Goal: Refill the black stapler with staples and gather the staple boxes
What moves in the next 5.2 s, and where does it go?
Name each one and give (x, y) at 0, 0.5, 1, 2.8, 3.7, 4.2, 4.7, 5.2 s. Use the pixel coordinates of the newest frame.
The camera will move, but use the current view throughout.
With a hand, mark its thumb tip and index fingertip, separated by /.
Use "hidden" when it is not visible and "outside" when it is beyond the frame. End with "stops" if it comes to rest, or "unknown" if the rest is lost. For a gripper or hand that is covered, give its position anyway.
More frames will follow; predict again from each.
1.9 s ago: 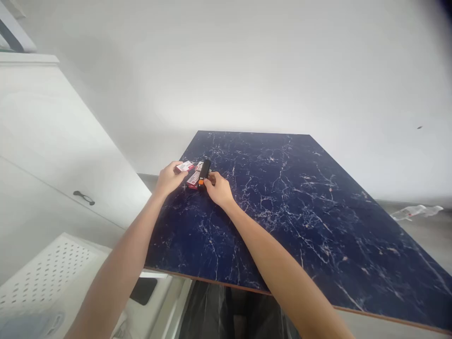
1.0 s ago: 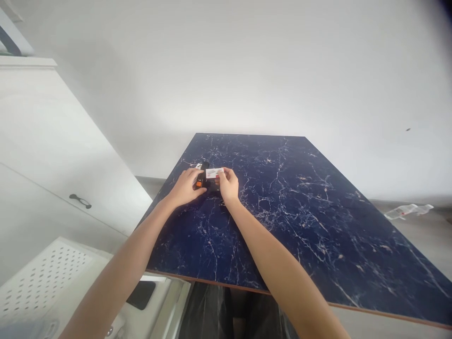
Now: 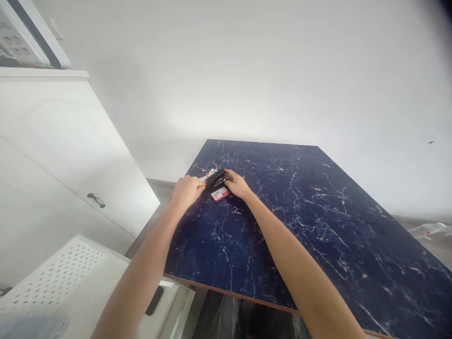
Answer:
black stapler with orange button: (215, 179) (217, 181) (217, 182) (227, 179) stops
red and white staple box: (220, 194) (220, 194) (220, 194) (230, 190) (224, 188) (229, 188) (231, 186) (232, 185)
left hand: (204, 186)/(206, 189) (206, 187)/(205, 187) (206, 186)/(205, 186) (223, 185)/(225, 183) (222, 186)/(217, 187) (227, 189)/(221, 189) (225, 188)/(226, 183) (225, 188)/(225, 183)
right hand: (228, 181)/(223, 169) (234, 181)/(229, 179) (238, 185)/(230, 182) (234, 189)/(233, 191) (250, 185)/(246, 181) (244, 182)/(245, 179) (244, 183)/(241, 180) (244, 182)/(241, 181)

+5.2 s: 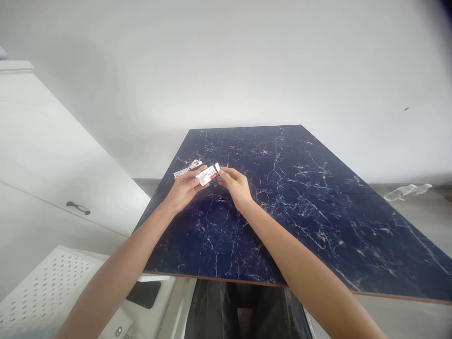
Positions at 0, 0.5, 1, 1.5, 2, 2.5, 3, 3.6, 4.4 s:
red and white staple box: (207, 175) (205, 176) (206, 177) (199, 191) (199, 191) (199, 191) (197, 192) (201, 186) (241, 210)
red and white staple box: (182, 173) (182, 173) (182, 173) (182, 173) (180, 172) (179, 172) (181, 175) (180, 168) (214, 215)
left hand: (201, 179)/(201, 173) (197, 178)/(198, 173) (199, 179)/(199, 174) (186, 171)/(187, 169) (190, 179)/(190, 169) (183, 175)/(184, 167) (183, 181)/(183, 170) (178, 172)/(176, 168) (200, 172)/(199, 161)
right hand: (221, 170)/(220, 170) (221, 172)/(220, 171) (215, 174)/(213, 174) (229, 177)/(229, 166) (208, 185)/(205, 173) (215, 179)/(214, 179) (207, 193)/(209, 192) (210, 190)/(211, 190) (250, 190)/(246, 183)

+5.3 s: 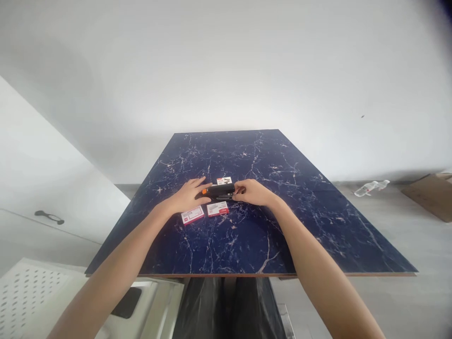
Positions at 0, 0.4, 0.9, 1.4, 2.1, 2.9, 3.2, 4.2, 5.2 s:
black stapler with orange button: (218, 191) (219, 192) (218, 191) (213, 190) (206, 196) stops
red and white staple box: (218, 208) (218, 208) (218, 208) (218, 208) (221, 189) (211, 187) (215, 188) (211, 185) (211, 183)
left hand: (210, 199)/(212, 182) (205, 187)/(211, 184) (204, 187)/(210, 184) (202, 188)/(207, 189) (196, 181)/(201, 178) (204, 190)/(211, 181) (206, 193)/(214, 179) (204, 183)/(208, 178) (202, 182)/(207, 178)
right hand: (236, 197)/(233, 195) (234, 198)/(234, 198) (237, 195)/(237, 195) (249, 195)/(247, 193) (224, 198)/(222, 186) (221, 193)/(221, 180) (224, 190)/(222, 181) (231, 183)/(227, 179) (224, 188)/(221, 189)

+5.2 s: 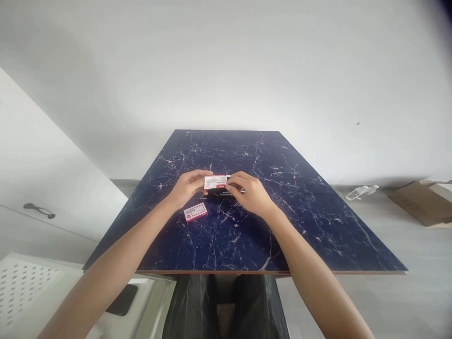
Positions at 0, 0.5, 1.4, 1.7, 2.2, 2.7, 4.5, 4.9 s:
black stapler with orange button: (219, 191) (219, 191) (219, 191) (219, 191) (219, 191) (219, 191) (219, 191) (228, 189)
red and white staple box: (215, 182) (212, 176) (220, 181) (221, 182) (222, 182) (223, 186) (230, 214) (228, 216)
left hand: (208, 180)/(212, 176) (206, 175)/(207, 172) (212, 183)/(216, 175) (214, 186)/(217, 176) (214, 188)/(217, 178) (217, 192)/(217, 184) (228, 211)/(231, 207) (213, 186)/(215, 190)
right hand: (230, 187)/(226, 188) (253, 167)/(254, 171) (235, 177)/(241, 183) (235, 177)/(240, 183) (235, 177)/(238, 182) (235, 174)/(236, 181) (254, 169)/(254, 174) (247, 183)/(250, 181)

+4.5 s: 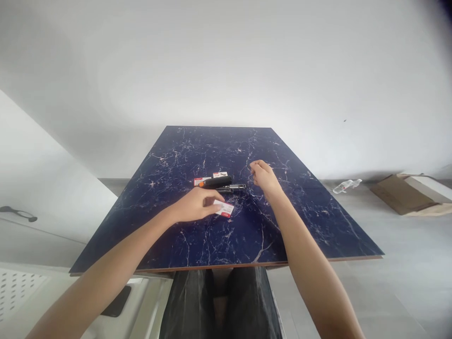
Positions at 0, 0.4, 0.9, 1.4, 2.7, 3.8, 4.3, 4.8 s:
red and white staple box: (189, 211) (189, 211) (189, 211) (189, 211) (189, 211) (189, 211) (189, 211) (206, 199)
left hand: (221, 206)/(224, 202) (206, 183)/(208, 186) (203, 180)/(206, 184) (206, 183)/(209, 182) (216, 197)/(216, 177) (202, 188)/(204, 179) (195, 194)/(207, 183) (203, 209)/(215, 190)
right hand: (246, 164)/(246, 170) (240, 178)/(243, 177) (234, 188)/(235, 185) (232, 189)/(234, 186) (234, 183)/(236, 182) (235, 185)/(238, 200) (232, 188)/(235, 197) (230, 194)/(238, 203)

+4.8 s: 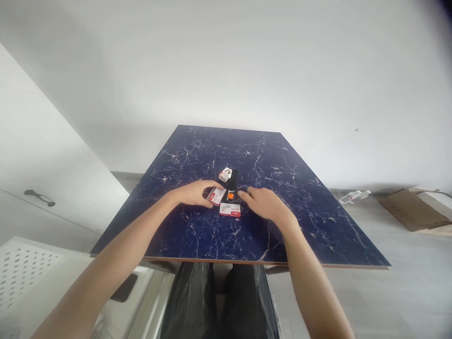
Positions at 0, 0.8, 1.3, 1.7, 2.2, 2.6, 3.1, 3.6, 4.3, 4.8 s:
black stapler with orange button: (232, 186) (232, 186) (232, 186) (236, 185) (237, 184) (237, 184) (237, 184) (238, 184) (238, 185) (250, 184)
red and white staple box: (230, 210) (241, 183) (224, 187) (225, 189) (227, 189) (227, 189) (229, 190) (229, 190) (228, 193) (239, 191)
white staple box with black picture: (225, 174) (225, 174) (225, 174) (225, 174) (225, 174) (225, 174) (226, 173) (225, 179) (225, 180) (233, 179)
left hand: (213, 206)/(225, 189) (225, 203)/(227, 178) (226, 201)/(226, 178) (227, 202)/(230, 184) (228, 204)/(229, 175) (229, 203)/(230, 177) (224, 183)/(226, 172) (223, 177)/(225, 182) (225, 205)/(227, 175) (234, 203)/(233, 171)
right hand: (240, 193)/(247, 203) (245, 194)/(245, 179) (232, 195)/(229, 190) (234, 181)/(240, 185) (233, 181)/(238, 184) (234, 181)/(238, 185) (233, 181)/(238, 185) (234, 181)/(238, 185) (234, 181)/(238, 184) (243, 185)/(248, 189)

